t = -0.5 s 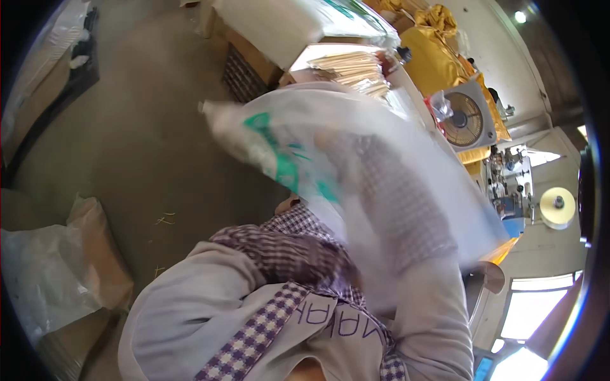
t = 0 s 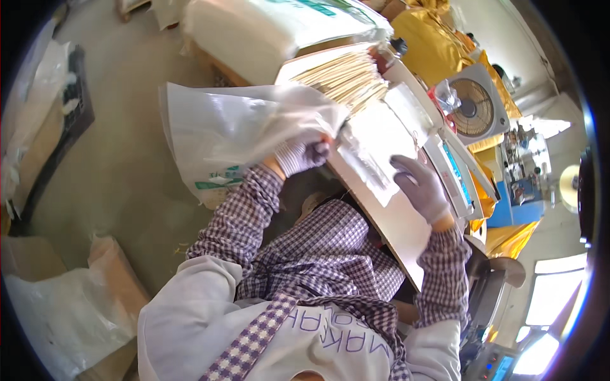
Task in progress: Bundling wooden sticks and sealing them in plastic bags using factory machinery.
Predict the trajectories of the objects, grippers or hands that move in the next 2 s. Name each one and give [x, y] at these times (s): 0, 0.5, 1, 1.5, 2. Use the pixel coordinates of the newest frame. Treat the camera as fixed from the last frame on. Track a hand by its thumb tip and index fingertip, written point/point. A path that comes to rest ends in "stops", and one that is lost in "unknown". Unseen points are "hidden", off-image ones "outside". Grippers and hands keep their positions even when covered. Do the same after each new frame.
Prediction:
clear plastic bag with green print: [238, 133] [295, 114] [317, 122] [339, 132] [362, 142]
bunch of wrapped wooden sticks: hidden [472, 286] [432, 270] [448, 260] [434, 230]
left hand: [320, 132]/[322, 139] [298, 103]/[310, 117] [440, 260]/[438, 248] [458, 259]/[469, 232] [430, 210]/[424, 186]
right hand: [400, 178]/[396, 159] [439, 284]/[441, 276] [450, 273]/[459, 283] [453, 261]/[445, 257] [435, 229]/[444, 230]

